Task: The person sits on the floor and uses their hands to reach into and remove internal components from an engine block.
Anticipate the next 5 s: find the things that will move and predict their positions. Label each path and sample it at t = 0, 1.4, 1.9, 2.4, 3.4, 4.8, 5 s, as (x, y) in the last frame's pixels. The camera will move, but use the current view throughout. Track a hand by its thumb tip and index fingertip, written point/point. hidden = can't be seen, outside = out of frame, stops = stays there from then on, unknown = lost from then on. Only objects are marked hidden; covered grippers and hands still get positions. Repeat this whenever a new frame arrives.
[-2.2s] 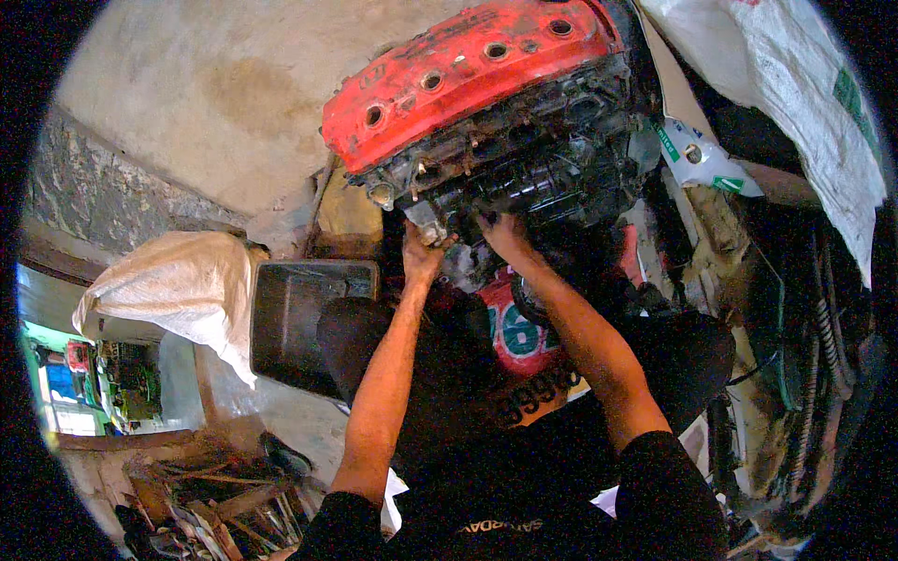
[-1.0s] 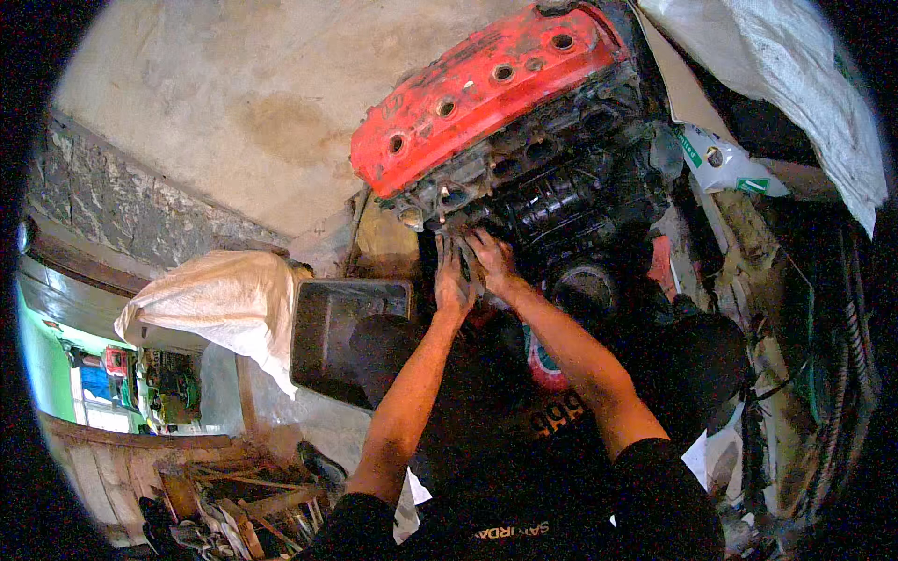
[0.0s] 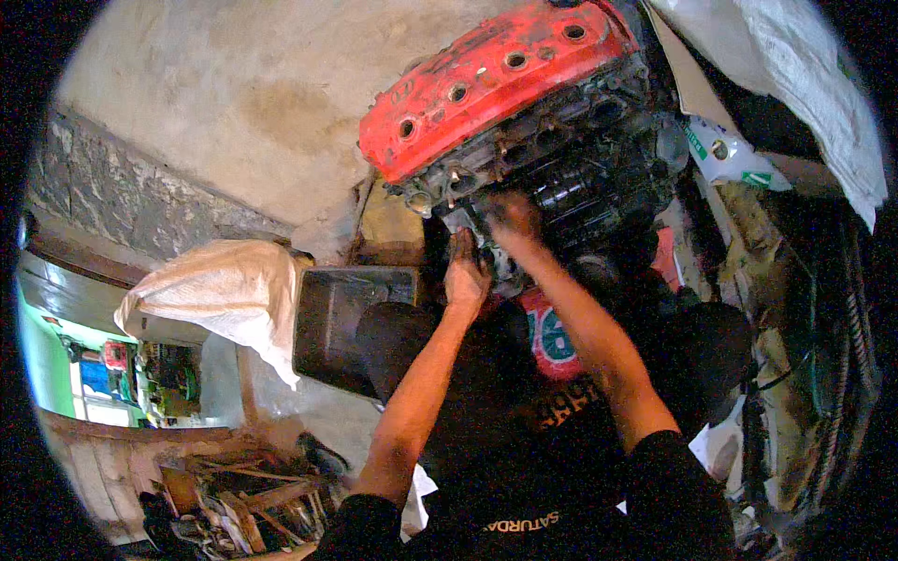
small dark scrubbing brush: (491, 210) (519, 201) hidden hidden hidden hidden hidden
dark plastic bottle: hidden hidden hidden (658, 244) (530, 249) (485, 291) (462, 298)
left hand: (477, 260)/(467, 237) (477, 245)/(459, 242) (558, 271)/(559, 235) (499, 255)/(494, 232) (589, 295)/(561, 224) (472, 225)/(453, 230) (474, 224)/(467, 229)
right hand: (484, 218)/(483, 207) (505, 234)/(517, 213) (611, 283)/(618, 257) (650, 247)/(670, 229) (605, 163)/(602, 129) (508, 257)/(521, 216) (490, 269)/(506, 224)

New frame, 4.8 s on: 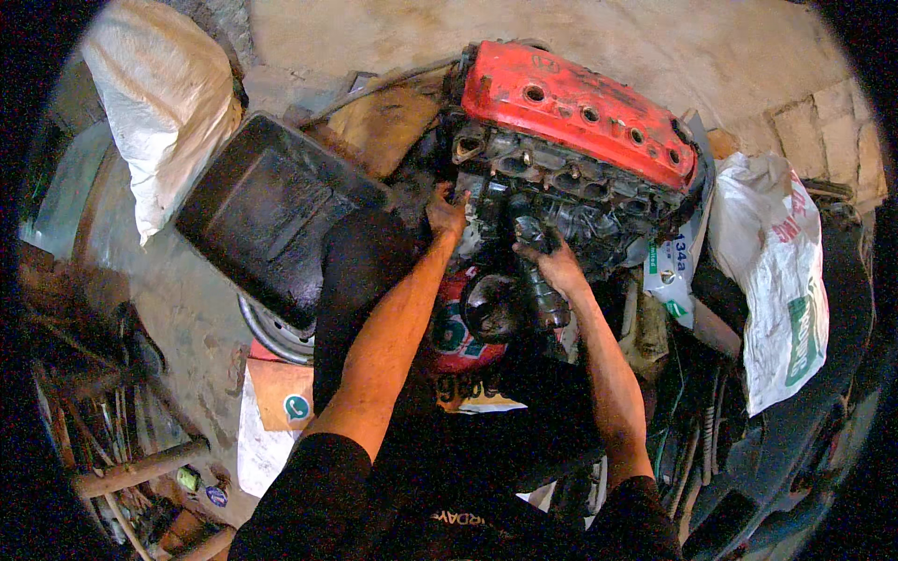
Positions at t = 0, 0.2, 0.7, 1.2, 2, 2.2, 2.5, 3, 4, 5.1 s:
dark plastic bottle: (539, 273) (531, 270) (523, 286) (562, 325) (546, 375) (546, 375) (546, 375) (546, 375) (546, 375) (540, 298)
round metal bowl: (494, 306) (494, 306) (494, 306) (494, 306) (499, 305) (511, 303) (517, 302) (504, 300) (509, 298) hidden
left hand: (470, 194)/(446, 184) (467, 194)/(454, 191) (467, 197)/(455, 190) (470, 204)/(460, 195) (469, 301)/(464, 290) (477, 300)/(472, 289) (485, 301)/(479, 290) (477, 293)/(471, 283) (511, 311)/(505, 293) (461, 193)/(447, 189)
right hand: (521, 249)/(539, 224) (507, 250)/(528, 221) (501, 268)/(524, 239) (538, 312)/(558, 290) (520, 342)/(521, 337) (526, 339)/(525, 330) (531, 334)/(531, 325) (533, 335)/(535, 324) (529, 333)/(530, 332) (522, 276)/(539, 251)

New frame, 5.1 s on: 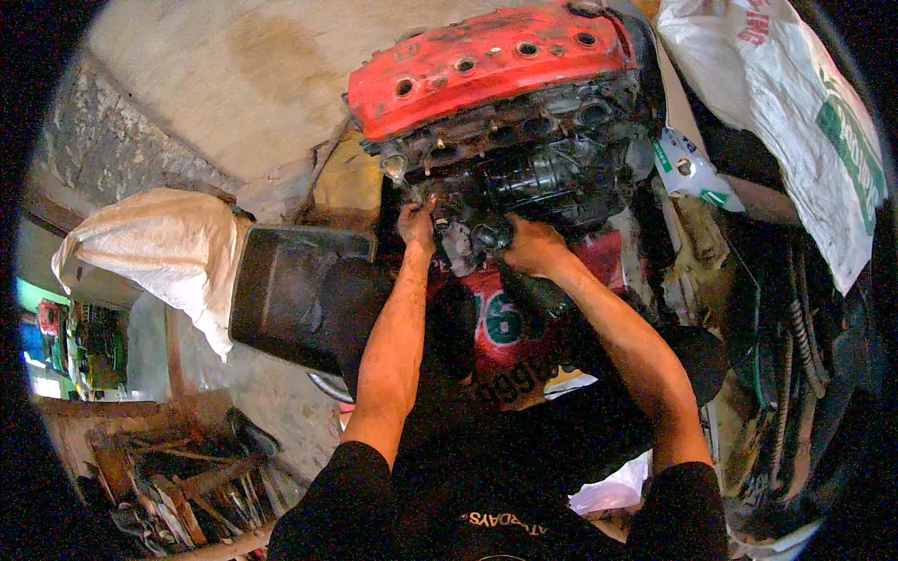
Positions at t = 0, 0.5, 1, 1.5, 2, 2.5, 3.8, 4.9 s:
small dark scrubbing brush: hidden hidden hidden hidden hidden hidden (511, 183) (529, 208)
dark plastic bottle: (516, 266) (522, 266) (592, 222) (603, 243) (610, 241) stops
left hand: (431, 200)/(421, 203) (427, 198)/(418, 203) (532, 201)/(520, 185) (610, 250)/(605, 234) (569, 265)/(570, 243) (506, 274)/(508, 252) (454, 255)/(454, 249) (491, 235)/(513, 238)
right hand: (497, 252)/(510, 217) (500, 246)/(513, 209) (581, 227)/(608, 200) (609, 255)/(620, 236) (595, 259)/(610, 242) (547, 266)/(551, 249) (497, 192)/(512, 169) (521, 213)/(529, 207)

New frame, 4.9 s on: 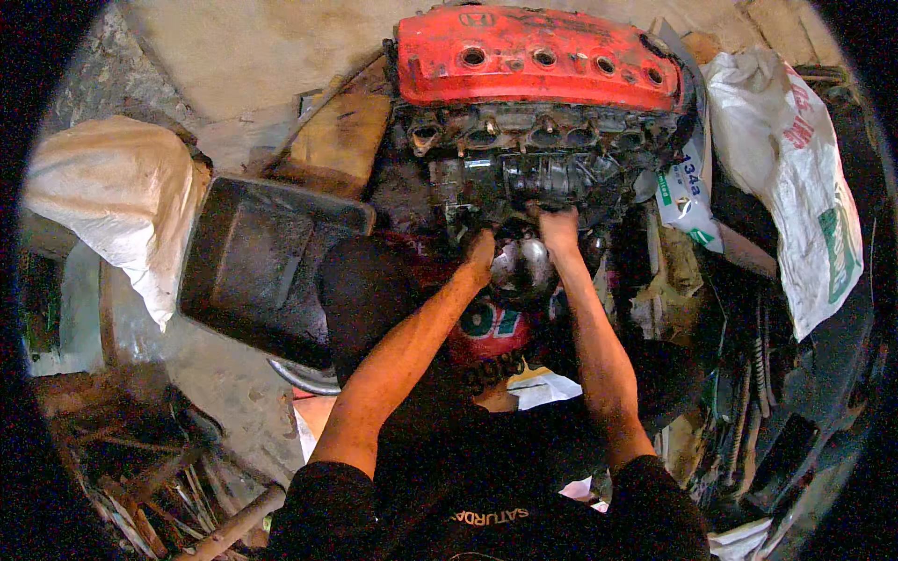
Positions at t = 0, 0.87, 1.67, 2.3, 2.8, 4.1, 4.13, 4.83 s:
small dark scrubbing brush: (542, 209) (508, 224) (514, 185) (481, 186) (450, 184) (488, 195) (501, 195) (493, 207)
left hand: (490, 226)/(510, 233) (451, 195)/(432, 193) (443, 188)/(431, 187) (444, 184)/(434, 187) (416, 185)/(408, 186) (443, 185)/(431, 186) (449, 185)/(437, 186) (453, 186)/(439, 186)
right hand: (534, 213)/(541, 208) (496, 232)/(503, 217) (500, 185)/(508, 177) (475, 197)/(481, 174) (451, 193)/(453, 174) (486, 197)/(485, 181) (492, 191)/(493, 175) (498, 198)/(501, 182)

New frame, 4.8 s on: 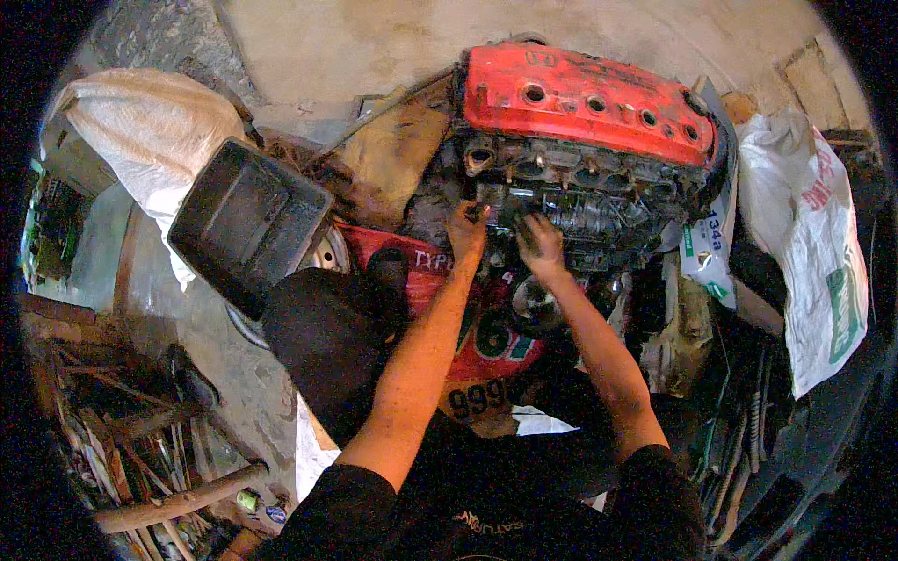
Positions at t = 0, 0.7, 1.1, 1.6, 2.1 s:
small dark scrubbing brush: (526, 233) (511, 219) (511, 229) (521, 228) (482, 225)
left hand: (491, 207)/(478, 206) (486, 206)/(472, 205) (485, 209)/(474, 209) (481, 211)/(476, 208) (449, 214)/(464, 210)
right hand: (532, 225)/(537, 211) (526, 212)/(533, 201) (527, 214)/(529, 207) (514, 232)/(512, 217) (488, 229)/(484, 214)

